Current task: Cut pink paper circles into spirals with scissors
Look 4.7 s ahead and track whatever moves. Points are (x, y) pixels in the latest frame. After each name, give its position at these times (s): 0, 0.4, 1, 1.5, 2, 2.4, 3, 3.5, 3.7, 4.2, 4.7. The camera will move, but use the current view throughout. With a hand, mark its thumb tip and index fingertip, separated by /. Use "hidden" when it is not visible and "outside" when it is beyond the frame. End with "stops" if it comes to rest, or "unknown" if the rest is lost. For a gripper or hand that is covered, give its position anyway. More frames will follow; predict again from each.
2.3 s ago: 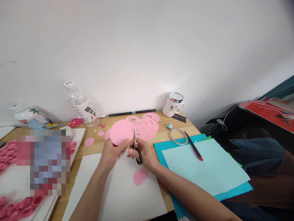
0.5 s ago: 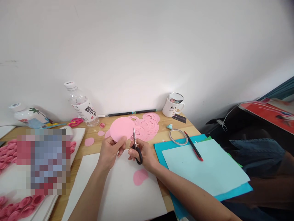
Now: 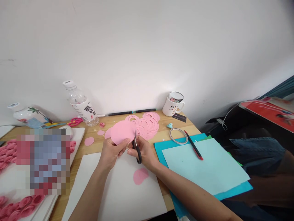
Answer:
right hand: (127, 153)/(133, 145) (127, 153)/(132, 145) (125, 154)/(130, 149) (126, 156)/(132, 146) (126, 153)/(131, 147) (124, 157)/(130, 150) (126, 156)/(131, 147) (125, 154)/(131, 148) (123, 158)/(129, 150) (125, 157)/(131, 147) (126, 156)/(130, 147)

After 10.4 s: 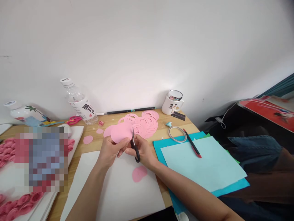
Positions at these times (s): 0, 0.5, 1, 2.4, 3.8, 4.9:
left hand: (128, 139)/(123, 148) (127, 139)/(122, 148) (126, 136)/(121, 145) (126, 136)/(119, 146) (125, 137)/(118, 145) (128, 140)/(122, 147)

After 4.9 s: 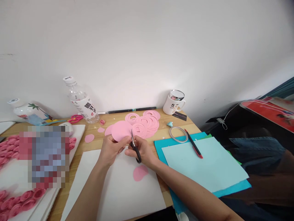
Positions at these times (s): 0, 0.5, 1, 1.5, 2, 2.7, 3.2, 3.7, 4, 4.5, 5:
left hand: (129, 139)/(123, 145) (128, 138)/(122, 146) (128, 136)/(124, 145) (129, 139)/(123, 145) (128, 138)/(123, 143) (130, 136)/(128, 143) (131, 136)/(128, 140) (132, 138)/(129, 142) (131, 138)/(127, 143) (134, 139)/(130, 145) (132, 138)/(129, 145)
right hand: (125, 156)/(131, 147) (125, 154)/(129, 147) (124, 155)/(129, 148) (125, 155)/(133, 146) (125, 154)/(130, 146) (125, 153)/(130, 145) (126, 154)/(133, 141) (127, 149)/(133, 138) (127, 150)/(133, 141) (128, 151)/(136, 143) (128, 150)/(135, 145)

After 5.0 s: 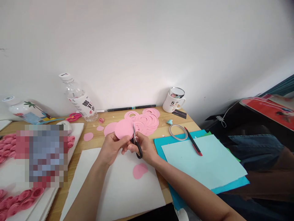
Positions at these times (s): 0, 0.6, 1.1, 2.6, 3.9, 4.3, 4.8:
left hand: (131, 137)/(128, 143) (129, 135)/(128, 141) (130, 137)/(126, 142) (130, 135)/(125, 142) (128, 133)/(122, 143) (130, 135)/(125, 145) (128, 136)/(124, 143)
right hand: (127, 149)/(134, 143) (125, 151)/(129, 144) (127, 149)/(134, 141) (125, 153)/(130, 141) (123, 154)/(129, 147) (124, 153)/(130, 143) (125, 154)/(129, 143)

